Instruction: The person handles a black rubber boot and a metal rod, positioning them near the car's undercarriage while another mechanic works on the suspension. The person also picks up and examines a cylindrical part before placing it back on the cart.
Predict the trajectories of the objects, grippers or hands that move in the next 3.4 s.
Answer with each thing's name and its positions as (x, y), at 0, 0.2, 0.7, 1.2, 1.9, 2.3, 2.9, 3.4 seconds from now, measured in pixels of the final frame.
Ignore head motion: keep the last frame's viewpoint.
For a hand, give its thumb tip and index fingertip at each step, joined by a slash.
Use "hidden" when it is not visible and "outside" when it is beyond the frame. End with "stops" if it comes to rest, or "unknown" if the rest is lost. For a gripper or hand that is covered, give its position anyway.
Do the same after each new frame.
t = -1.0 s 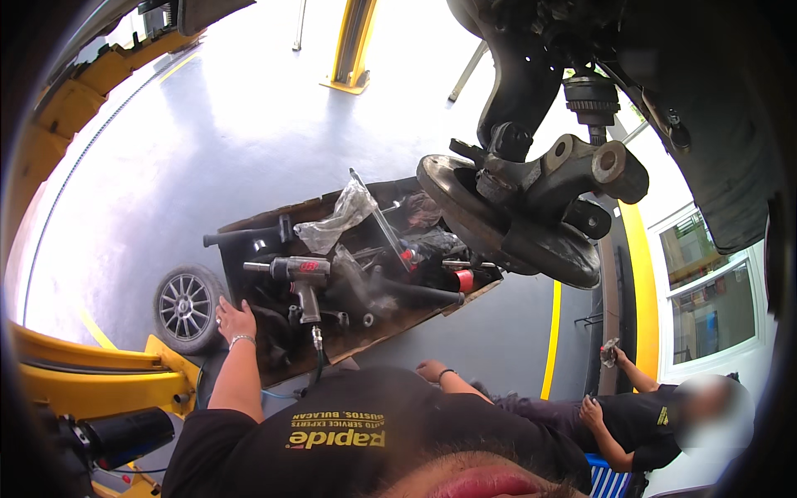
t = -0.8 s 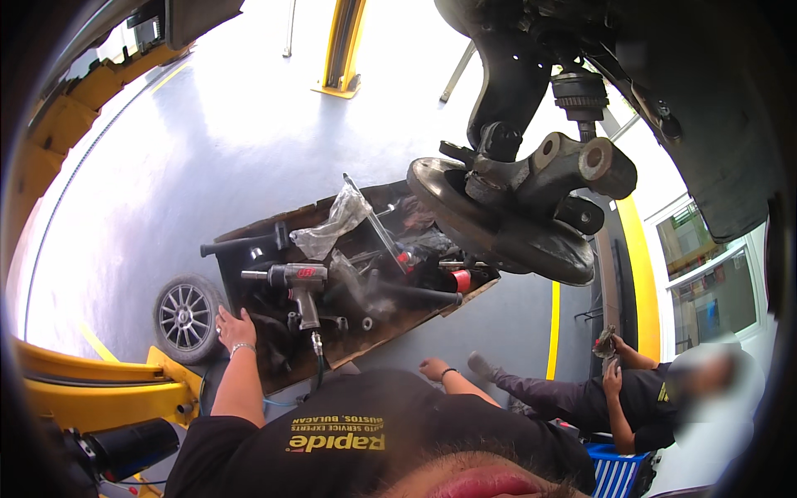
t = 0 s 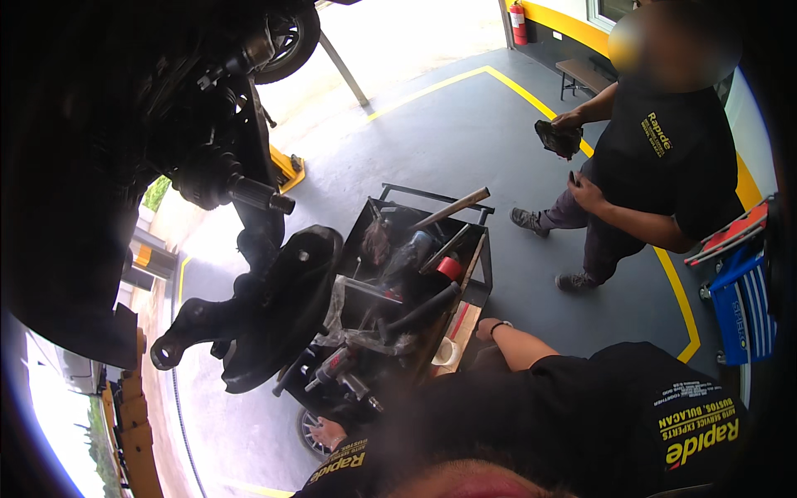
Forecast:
left hand: (319, 418)/(310, 429) (318, 419)/(310, 433) (338, 379)/(319, 392) (333, 414)/(312, 429) (417, 331)/(408, 318) (433, 350)/(433, 331) (446, 337)/(448, 320) (452, 340)/(453, 319)
right hand: (479, 335)/(482, 334) (500, 309)/(505, 309) (493, 282)/(496, 283) (547, 318)/(549, 319) (514, 313)/(516, 315) (528, 335)/(530, 339) (534, 332)/(537, 337) (537, 329)/(540, 341)

